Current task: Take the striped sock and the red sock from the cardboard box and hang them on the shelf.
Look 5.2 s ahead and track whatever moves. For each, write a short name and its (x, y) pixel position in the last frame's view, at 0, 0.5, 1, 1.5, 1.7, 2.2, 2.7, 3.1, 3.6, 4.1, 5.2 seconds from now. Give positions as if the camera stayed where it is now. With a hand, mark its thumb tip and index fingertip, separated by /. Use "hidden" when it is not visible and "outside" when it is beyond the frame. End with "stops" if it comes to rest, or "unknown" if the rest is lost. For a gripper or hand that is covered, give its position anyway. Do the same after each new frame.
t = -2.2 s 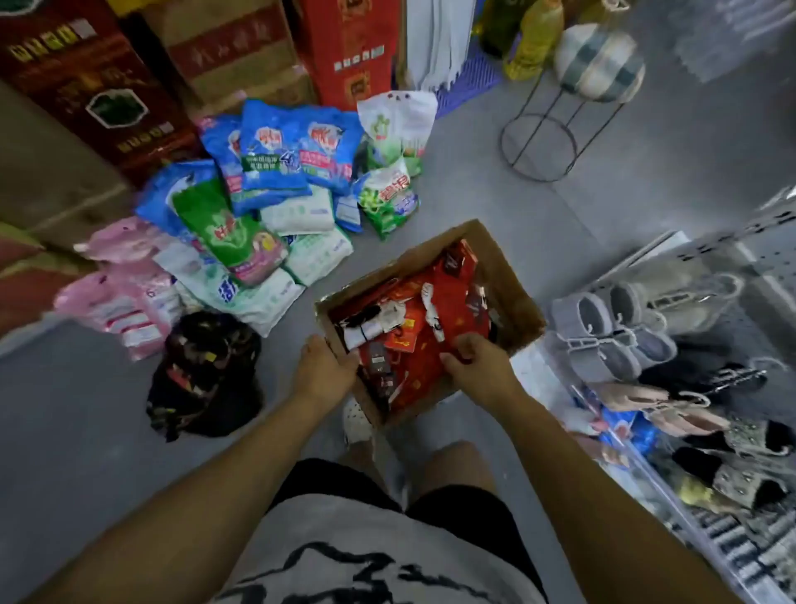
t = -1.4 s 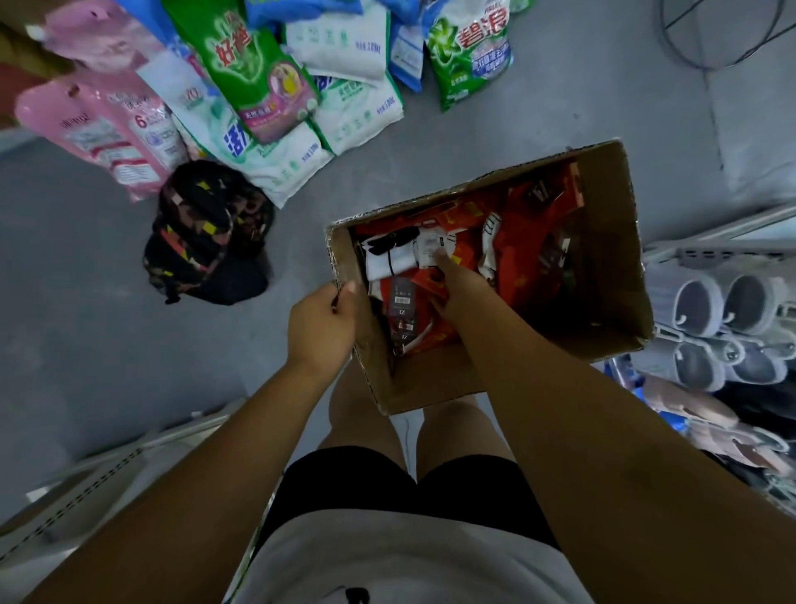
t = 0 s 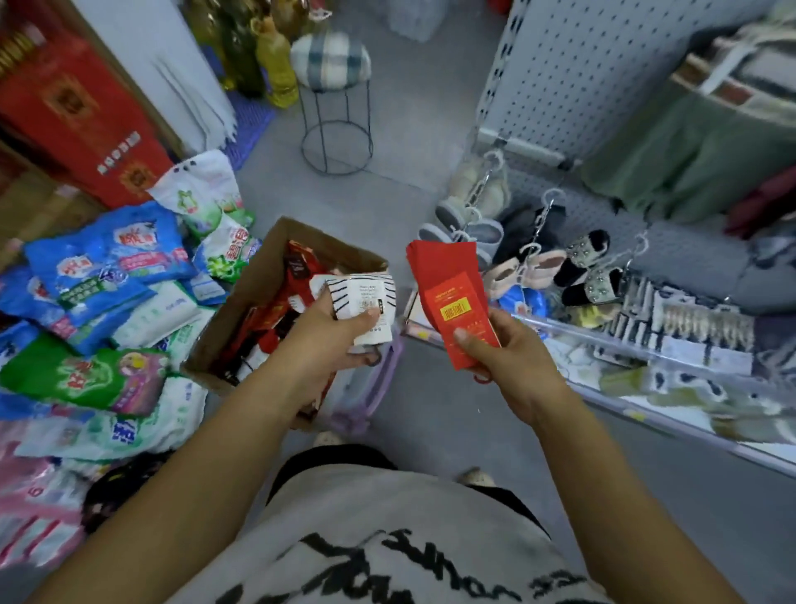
white sock with black stripes: (363, 305) (679, 366) outside outside outside outside outside outside outside outside outside
red sock with orange-red label: (450, 299) (777, 372) outside outside outside outside outside outside outside outside outside
left hand: (375, 313)/(373, 291) (647, 354)/(632, 331) outside outside outside outside outside outside outside outside outside
right hand: (455, 331)/(457, 313) outside/(767, 368) outside outside outside outside outside outside outside outside outside

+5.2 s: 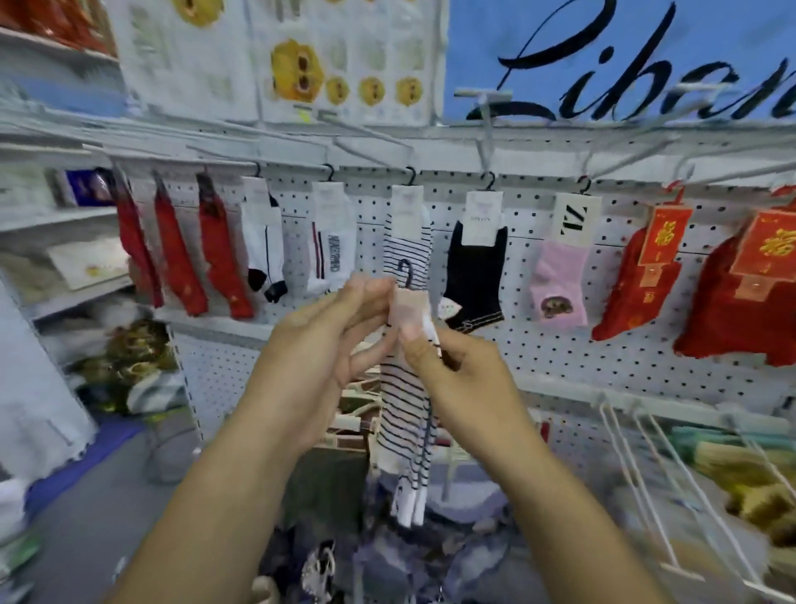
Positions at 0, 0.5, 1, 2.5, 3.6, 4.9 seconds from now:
white sock with black stripes: (405, 401) (341, 334) (401, 262) (350, 262) hidden hidden
left hand: (360, 282)/(390, 285) (292, 221)/(297, 214) (364, 162)/(367, 150) (224, 370)/(235, 332) outside outside
right hand: (404, 324)/(386, 343) (379, 258)/(386, 251) (423, 197)/(429, 171) (301, 340)/(317, 315) outside outside

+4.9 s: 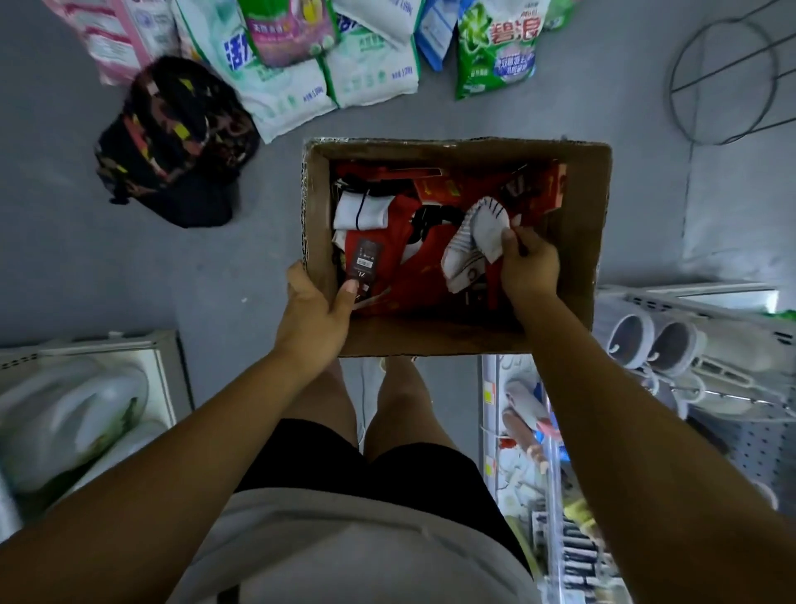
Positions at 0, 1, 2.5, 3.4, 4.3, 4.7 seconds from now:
white sock with black stripes: (474, 243) (399, 421) outside outside hidden hidden
red sock with brown label: hidden (481, 430) outside outside outside hidden
left hand: (351, 282)/(314, 264) (459, 300)/(452, 273) outside outside unknown
right hand: (508, 231)/(502, 231) (528, 349)/(520, 344) outside outside outside unknown

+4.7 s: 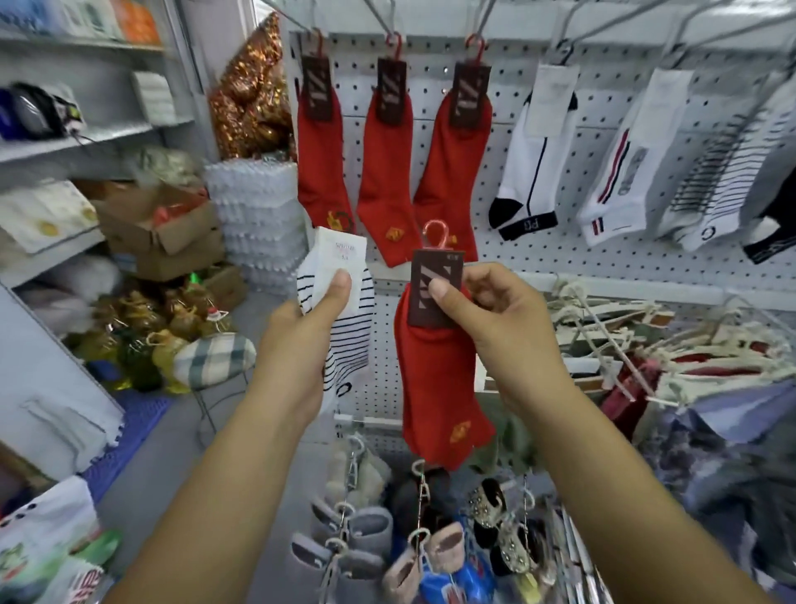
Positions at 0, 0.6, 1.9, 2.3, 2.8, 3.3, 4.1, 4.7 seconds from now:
white sock with black stripes: (338, 318) (348, 313) (292, 193) (295, 210) (305, 218) (311, 218) (522, 251) (794, 226)
red sock with brown label: (438, 367) (401, 304) (399, 182) (387, 192) (391, 175) (398, 179) (380, 190) (380, 190)
left hand: (349, 277)/(357, 281) (360, 252)/(381, 264) (296, 144)/(305, 145) (301, 159)/(309, 162) (310, 171)/(319, 172) (306, 160)/(325, 169) (524, 181)/(534, 186) (788, 100)/(734, 72)
right hand: (438, 290)/(444, 291) (442, 198)/(433, 213) (396, 71)/(398, 67) (389, 88)/(396, 91) (400, 74)/(405, 54) (386, 87)/(392, 69) (564, 166)/(546, 186) outside

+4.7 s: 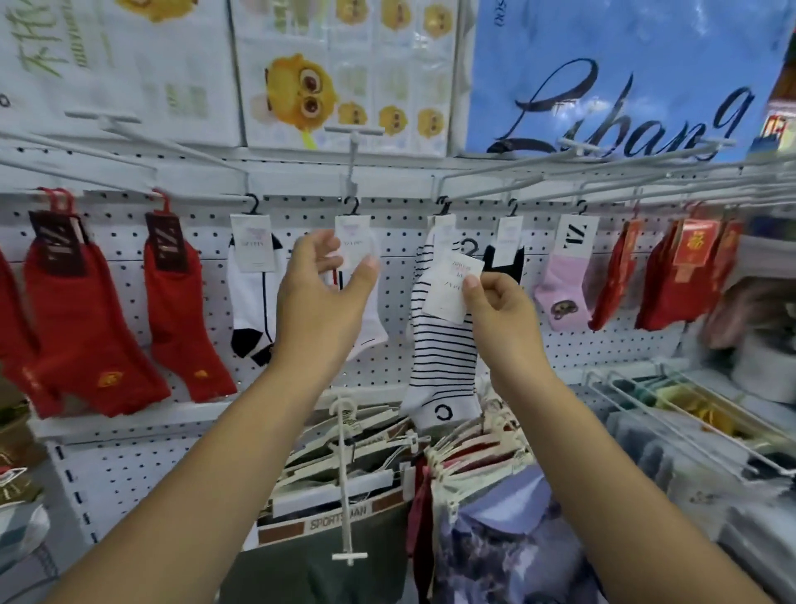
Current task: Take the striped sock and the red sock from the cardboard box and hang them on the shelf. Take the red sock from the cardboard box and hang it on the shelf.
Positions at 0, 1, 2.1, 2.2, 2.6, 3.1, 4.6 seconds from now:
white sock with black stripes: (444, 342) (444, 290) hidden hidden hidden hidden hidden
left hand: (372, 254)/(341, 229) (394, 232)/(364, 193) unknown
right hand: (471, 272)/(464, 282) (450, 233)/(456, 234) unknown

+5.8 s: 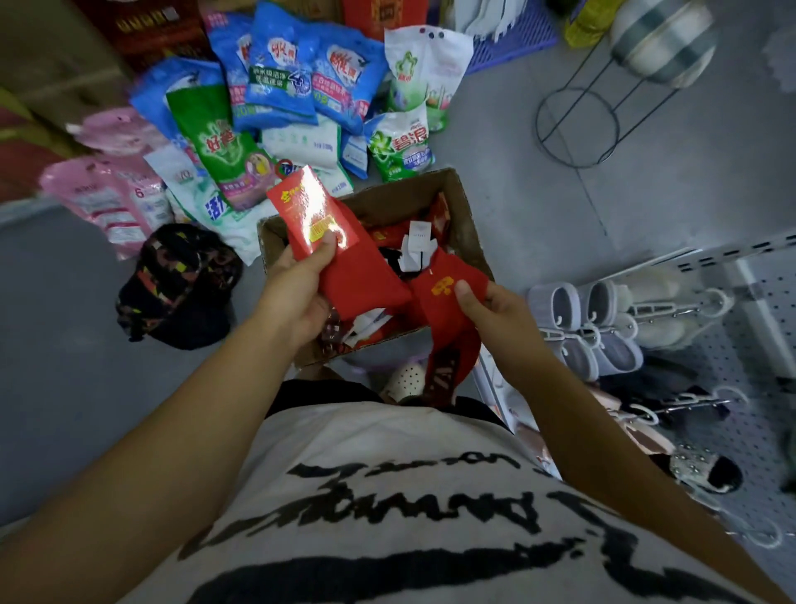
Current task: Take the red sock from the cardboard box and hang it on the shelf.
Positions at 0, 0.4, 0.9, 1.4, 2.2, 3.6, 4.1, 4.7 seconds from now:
red sock with orange-red label: (340, 249) (344, 279) (346, 301) (267, 299) outside outside outside hidden
red sock with brown label: (450, 318) (437, 296) (392, 304) (319, 324) outside outside outside hidden
left hand: (337, 238)/(337, 228) (343, 255)/(348, 250) (384, 310)/(370, 278) (282, 269)/(284, 266) outside outside outside unknown
right hand: (459, 283)/(446, 285) (479, 237)/(455, 236) (421, 244)/(413, 240) (335, 345)/(357, 338) outside outside outside unknown

